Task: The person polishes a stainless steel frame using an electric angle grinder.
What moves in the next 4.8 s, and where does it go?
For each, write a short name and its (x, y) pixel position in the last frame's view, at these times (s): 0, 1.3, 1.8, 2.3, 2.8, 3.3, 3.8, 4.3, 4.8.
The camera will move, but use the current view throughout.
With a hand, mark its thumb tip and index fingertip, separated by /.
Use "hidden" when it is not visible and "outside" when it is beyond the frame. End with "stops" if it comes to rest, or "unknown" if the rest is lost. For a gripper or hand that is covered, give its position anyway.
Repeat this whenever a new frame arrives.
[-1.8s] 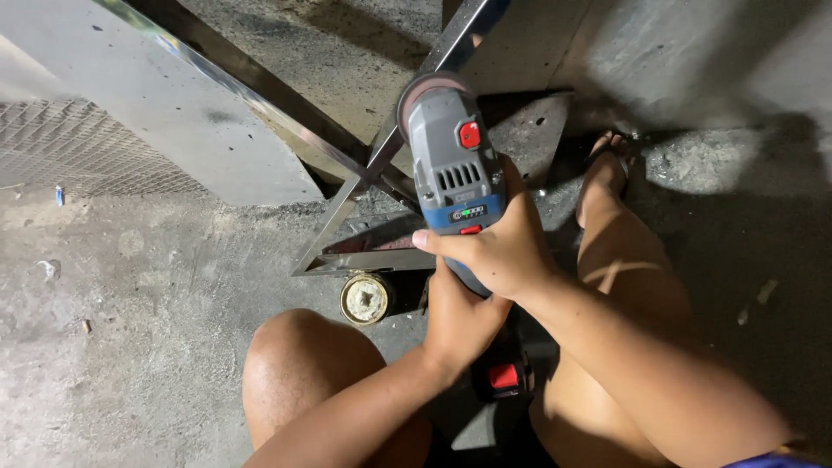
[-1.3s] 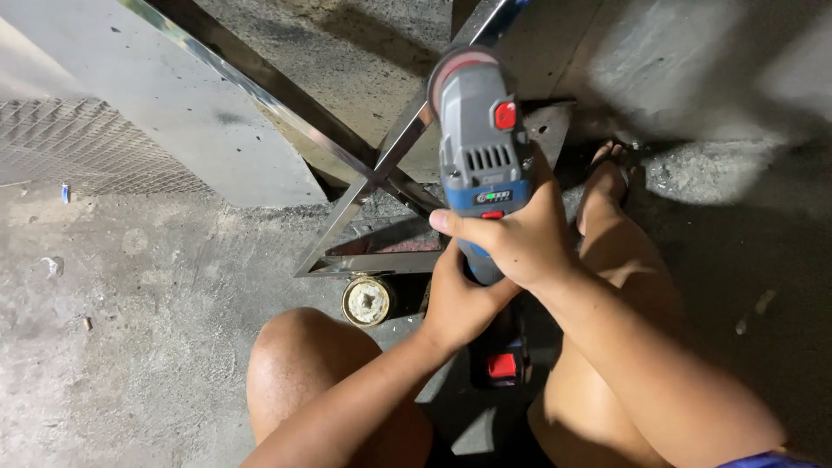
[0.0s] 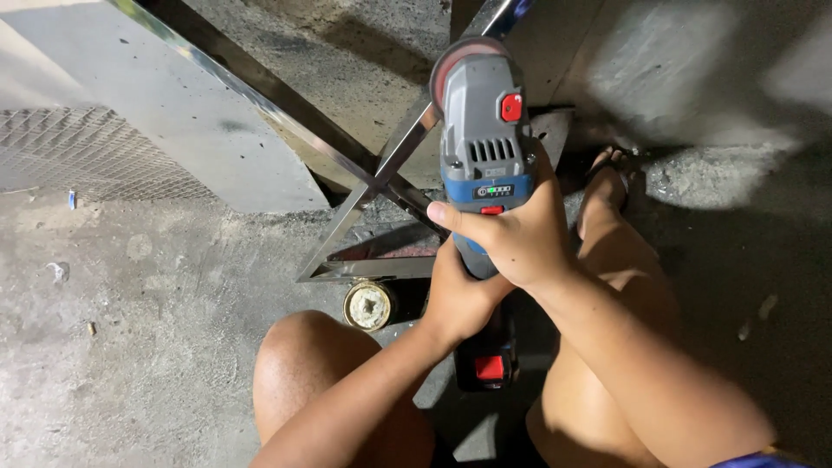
gray and blue cordless angle grinder: (489, 205) (460, 243) (488, 213) (487, 212) (462, 247) (473, 229) (461, 243) (468, 234) (454, 249)
left hand: (529, 270)/(501, 230) (513, 289)/(486, 259) (531, 272)/(501, 235) (528, 271)/(500, 237) (512, 295)/(489, 267) (515, 282)/(489, 248) (510, 292)/(487, 264) (508, 286)/(483, 255) (504, 296)/(480, 268)
right hand: (440, 211)/(461, 166) (409, 252)/(447, 196) (421, 217)/(467, 162) (422, 219)/(463, 165) (414, 256)/(447, 204) (418, 234)/(454, 183) (413, 254)/(443, 201) (410, 244)/(447, 191) (408, 260)/(438, 209)

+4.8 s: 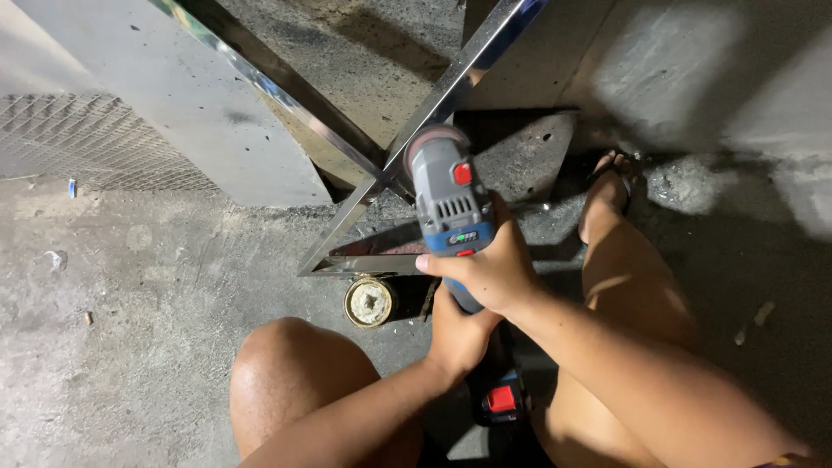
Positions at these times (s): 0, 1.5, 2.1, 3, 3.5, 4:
gray and blue cordless angle grinder: (463, 251) (504, 217) (505, 215) (516, 206) (507, 219) (499, 232)
left hand: (512, 300)/(486, 270) (535, 275)/(508, 239) (535, 275)/(511, 243) (547, 267)/(518, 233) (549, 276)/(517, 248) (546, 279)/(516, 254)
right hand: (417, 261)/(448, 210) (441, 223)/(483, 164) (444, 222)/(485, 167) (450, 212)/(494, 158) (444, 225)/(484, 171) (443, 240)/(480, 179)

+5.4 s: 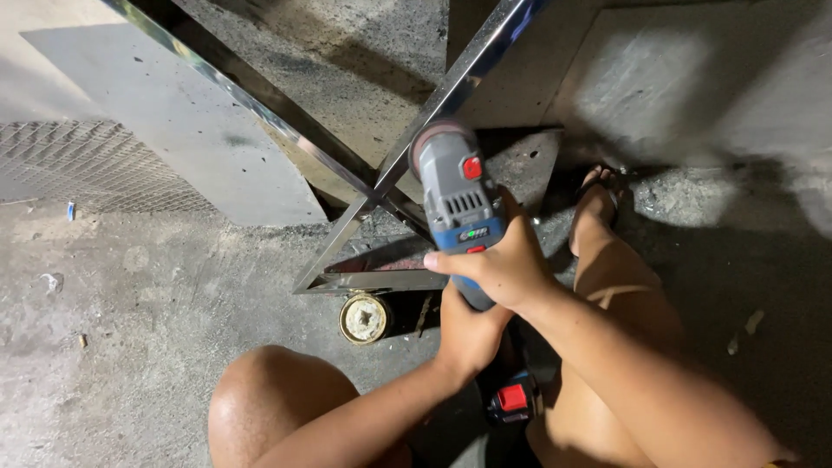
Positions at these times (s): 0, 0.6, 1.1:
gray and blue cordless angle grinder: (473, 247) (480, 235) (496, 220)
left hand: (529, 289)/(498, 265) (535, 280)/(502, 252) (544, 272)/(511, 240)
right hand: (426, 262)/(458, 204) (424, 247)/(463, 188) (432, 227)/(474, 173)

